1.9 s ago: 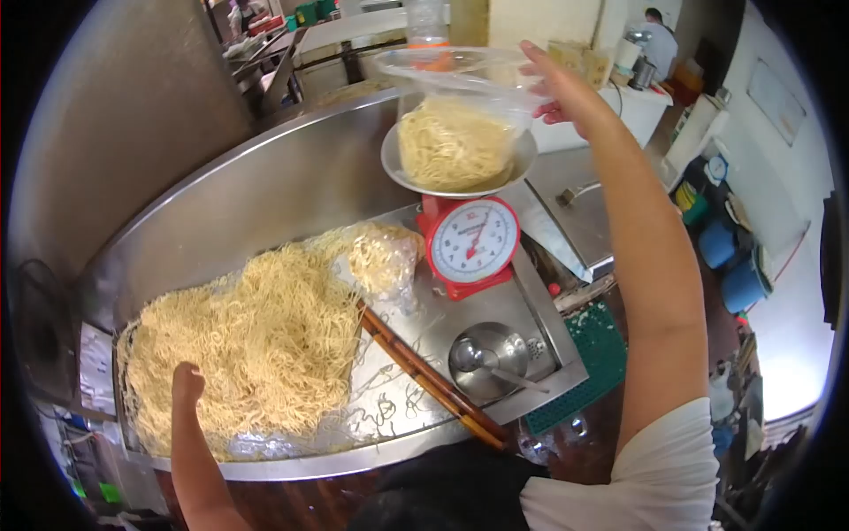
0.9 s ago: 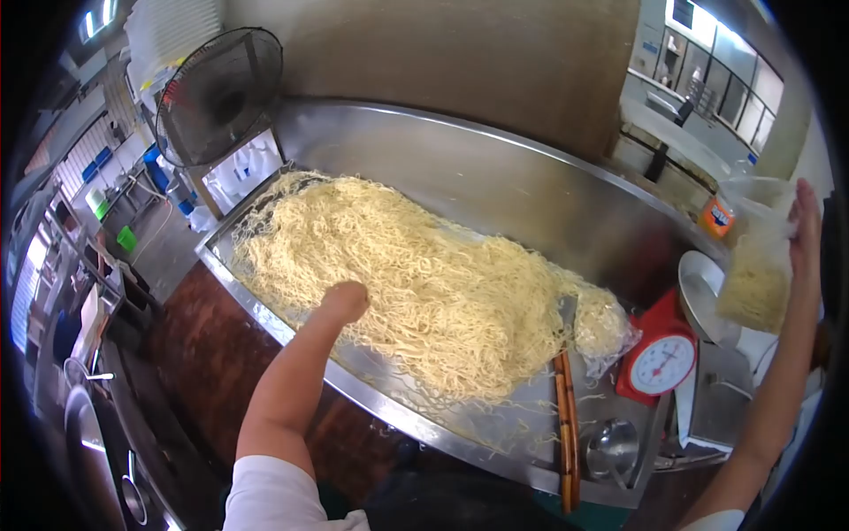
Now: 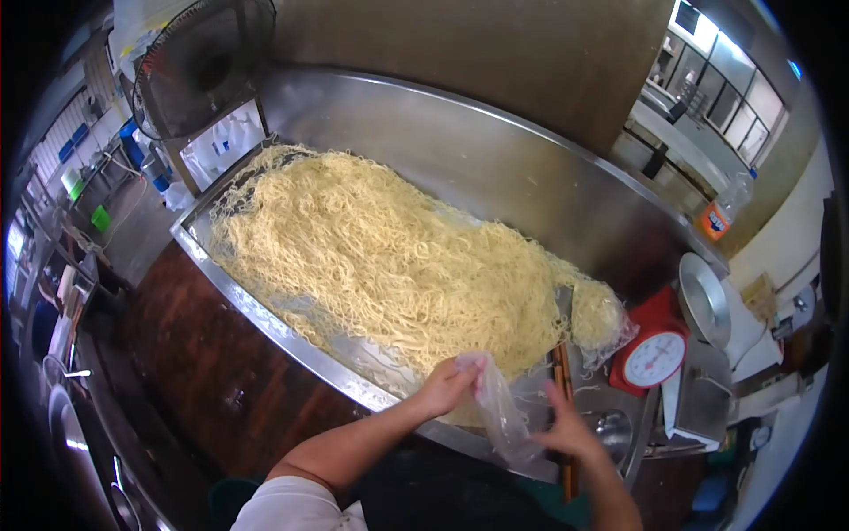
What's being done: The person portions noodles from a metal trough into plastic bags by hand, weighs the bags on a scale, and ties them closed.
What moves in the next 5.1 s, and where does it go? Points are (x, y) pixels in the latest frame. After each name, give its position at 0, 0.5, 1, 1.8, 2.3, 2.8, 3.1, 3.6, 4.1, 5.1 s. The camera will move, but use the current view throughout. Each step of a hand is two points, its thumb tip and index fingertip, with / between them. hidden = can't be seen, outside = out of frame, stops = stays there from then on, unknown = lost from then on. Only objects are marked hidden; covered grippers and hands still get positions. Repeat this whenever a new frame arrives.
clear plastic bag of noodles: (486, 405) (484, 392) (464, 404) (461, 394) (470, 399) (466, 393) (468, 405) (477, 407) (461, 391) (459, 391)
left hand: (483, 367)/(483, 385) (483, 389)/(479, 372) (486, 357)/(489, 339) (488, 396)/(490, 374) (471, 431)/(463, 429) (479, 398)/(481, 391) (480, 407)/(480, 401) (478, 403)/(490, 393) (461, 405)/(463, 397) (481, 415)/(486, 401)
right hand: (529, 434)/(549, 386) (488, 369)/(487, 363) (488, 362)/(477, 359) (483, 419)/(495, 419) (465, 435)/(465, 449) (498, 386)/(493, 389) (490, 405)/(490, 399) (493, 392)/(491, 384) (471, 409)/(475, 373) (499, 422)/(490, 418)

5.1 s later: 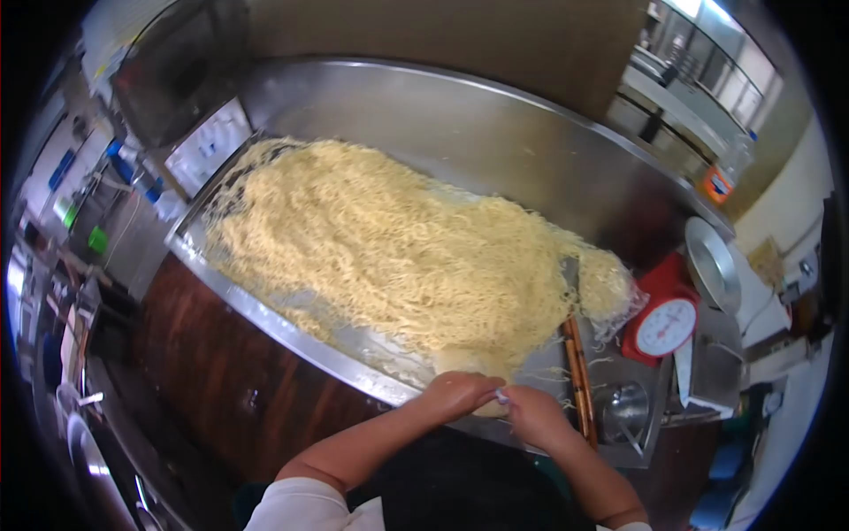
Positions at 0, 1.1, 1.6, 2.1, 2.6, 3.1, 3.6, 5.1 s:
clear plastic bag of noodles: hidden hidden hidden hidden hidden (118, 109) (101, 111) (187, 241)
right hand: (514, 404)/(504, 400) outside (314, 487)/(316, 474) (221, 332)/(227, 323) (213, 266)/(225, 262) (232, 301)/(244, 301) (206, 269)/(220, 270) (347, 164)/(350, 149)

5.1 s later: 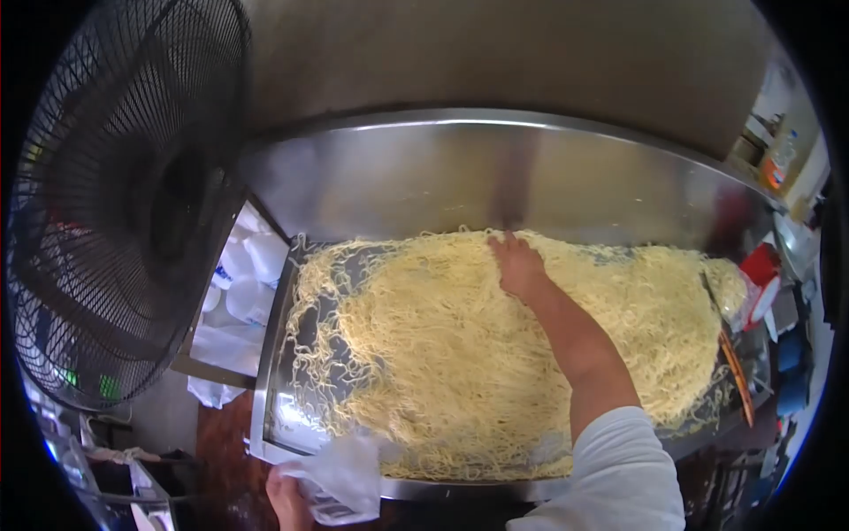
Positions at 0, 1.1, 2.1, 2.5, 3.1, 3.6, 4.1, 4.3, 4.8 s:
clear plastic bag of noodles: (340, 478) (375, 489) (395, 265) (570, 291) (438, 368) (392, 445) (392, 445) (442, 452) (382, 472)
large handful of yellow noodles: hidden (554, 342) (673, 320) (486, 410) (425, 402) (421, 434) (399, 438) (428, 410) (382, 426)
left hand: (290, 469)/(297, 466) (332, 467)/(333, 464) (320, 253)/(326, 250) (491, 291)/(483, 273) (428, 384)/(436, 355) (340, 421)/(348, 402) (463, 439)/(454, 388) (465, 439)/(458, 402) (365, 466)/(352, 408)
right hand: (508, 267)/(499, 243) (537, 355)/(547, 337) (741, 242)/(673, 200) (480, 401)/(478, 352) (410, 331)/(400, 324) (502, 399)/(490, 362) (409, 445)/(399, 441) (430, 426)/(421, 408) (439, 420)/(443, 403)

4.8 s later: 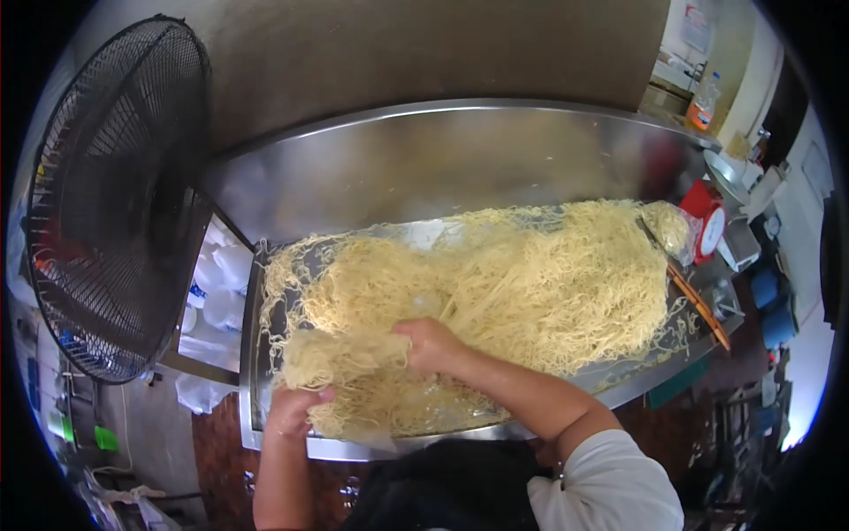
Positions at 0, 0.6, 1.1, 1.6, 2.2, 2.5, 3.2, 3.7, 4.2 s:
clear plastic bag of noodles: (348, 405) (334, 392) (316, 414) (321, 428) (321, 413) (311, 415) (310, 420) (303, 426) (323, 425)
large handful of yellow noodles: (342, 365) (351, 373) (325, 415) (315, 391) (320, 403) (311, 408) (307, 418) (301, 420) (328, 428)
left hand: (330, 396)/(316, 352) (317, 371)/(305, 346) (277, 373)/(279, 364) (317, 407)/(305, 370) (299, 418)/(292, 392) (285, 419)/(284, 405) (290, 427)/(280, 418) (263, 437)/(271, 427) (325, 418)/(326, 413)
right hand: (391, 357)/(394, 344) (387, 356)/(383, 341) (324, 393)/(312, 375) (316, 396)/(308, 381) (351, 415)/(340, 372) (349, 405)/(342, 385) (407, 311)/(424, 302) (326, 417)/(303, 392) (320, 408)/(322, 397)

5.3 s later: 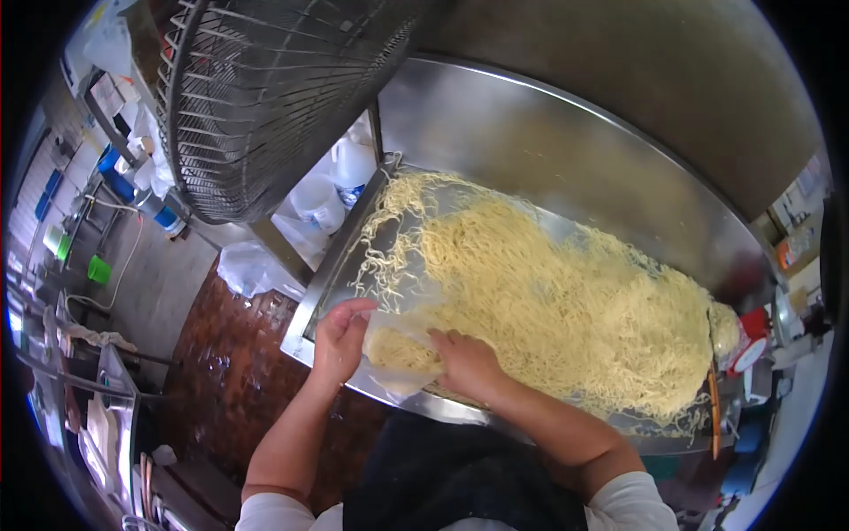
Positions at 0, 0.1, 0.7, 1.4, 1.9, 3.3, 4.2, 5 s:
clear plastic bag of noodles: (401, 353) (407, 351) (424, 355) (425, 362) (526, 423) (803, 345) (792, 316) (791, 315)
large handful of yellow noodles: (401, 352) (404, 354) (421, 360) (425, 362) (525, 425) (784, 347) (780, 317) (782, 318)
left hand: (366, 315)/(373, 306) (373, 310)/(384, 304) (393, 359)/(377, 362) (418, 331)/(429, 327) (527, 407)/(533, 395) unknown
right hand: (438, 371)/(441, 341) (462, 363)/(462, 348) (523, 334)/(519, 327) (443, 355)/(442, 335) (610, 464)/(608, 459) unknown

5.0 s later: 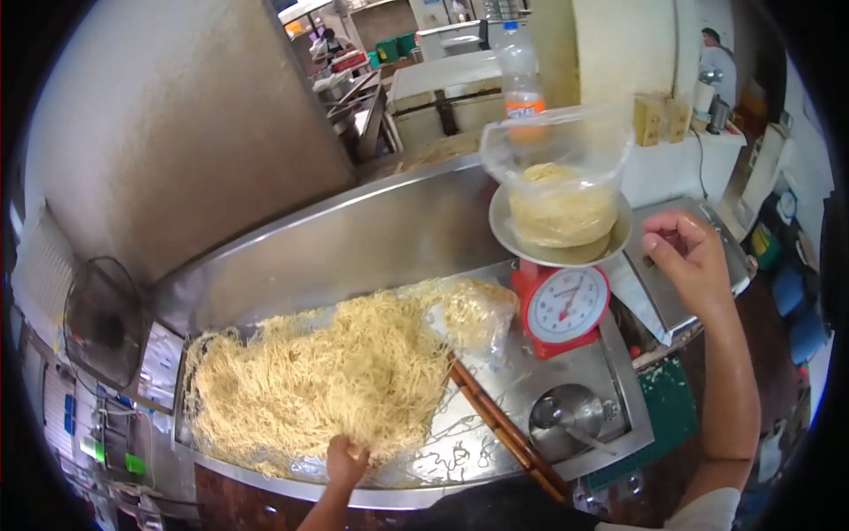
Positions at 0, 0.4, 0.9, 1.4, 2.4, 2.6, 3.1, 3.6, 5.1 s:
clear plastic bag of noodles: (561, 190) (561, 190) (561, 190) (561, 190) (561, 190) (561, 190) (561, 190) (555, 189) (447, 257)
small handful of yellow noodles: hidden (295, 406) (209, 391) (351, 394) (468, 8) (539, 107) (561, 176) hidden hidden
left hand: (368, 450)/(349, 443) (299, 403)/(297, 415) (200, 393)/(206, 395) (285, 387)/(298, 378) (342, 365)/(336, 339) (419, 389)/(418, 359) (418, 413)/(412, 387) (400, 455)/(381, 430) (336, 428)/(328, 418)
right hand: (649, 245)/(649, 235) (375, 371)/(376, 349) (295, 400)/(299, 403) (339, 383)/(336, 383) outside (524, 82)/(516, 90) (567, 97)/(569, 81) (585, 138)/(592, 125) (346, 418)/(341, 398)

